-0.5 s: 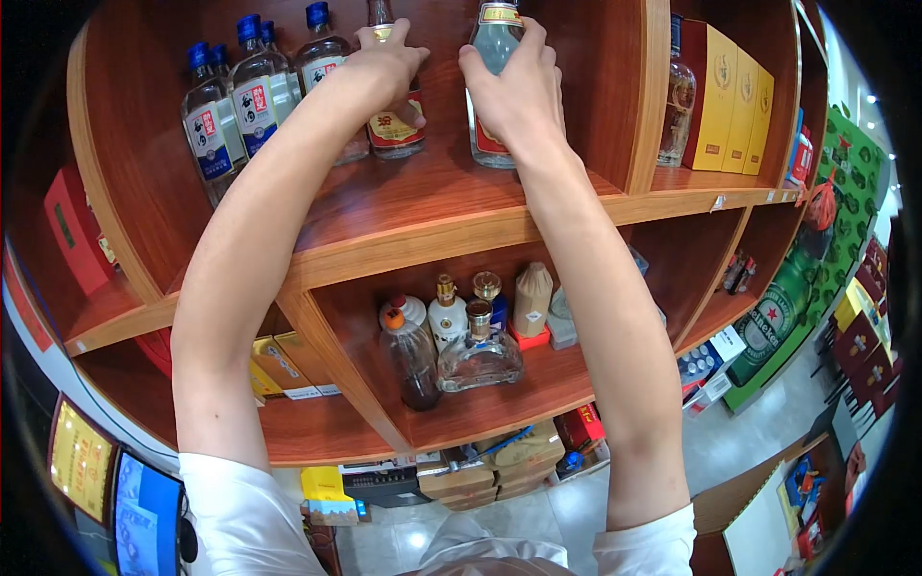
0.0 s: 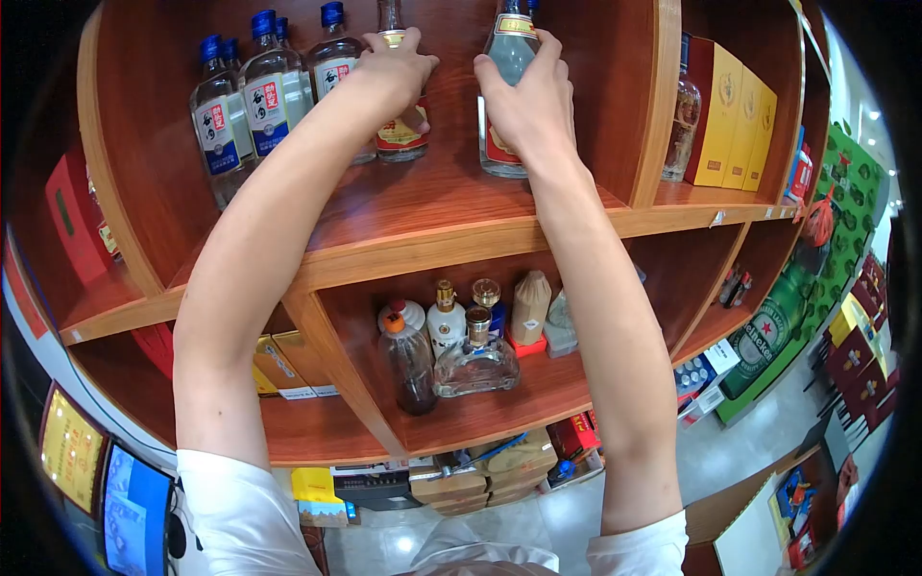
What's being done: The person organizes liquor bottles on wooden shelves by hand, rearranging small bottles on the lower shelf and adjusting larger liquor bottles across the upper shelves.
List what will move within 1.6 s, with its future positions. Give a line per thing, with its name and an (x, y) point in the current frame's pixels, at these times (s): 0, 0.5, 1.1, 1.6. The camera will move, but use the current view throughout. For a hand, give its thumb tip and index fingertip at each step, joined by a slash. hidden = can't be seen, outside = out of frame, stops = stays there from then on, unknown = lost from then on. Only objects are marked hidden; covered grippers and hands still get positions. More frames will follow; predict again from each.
clear liquor bottle with red label and gold neck: (509, 107) (509, 100) (460, 102) (452, 93)
left hand: (409, 133)/(431, 61) (442, 34)/(429, 8) (480, 59)/(441, 24) (441, 75)/(439, 52)
right hand: (482, 64)/(541, 38) (504, 80)/(564, 51) (447, 119)/(495, 71) (443, 115)/(483, 73)

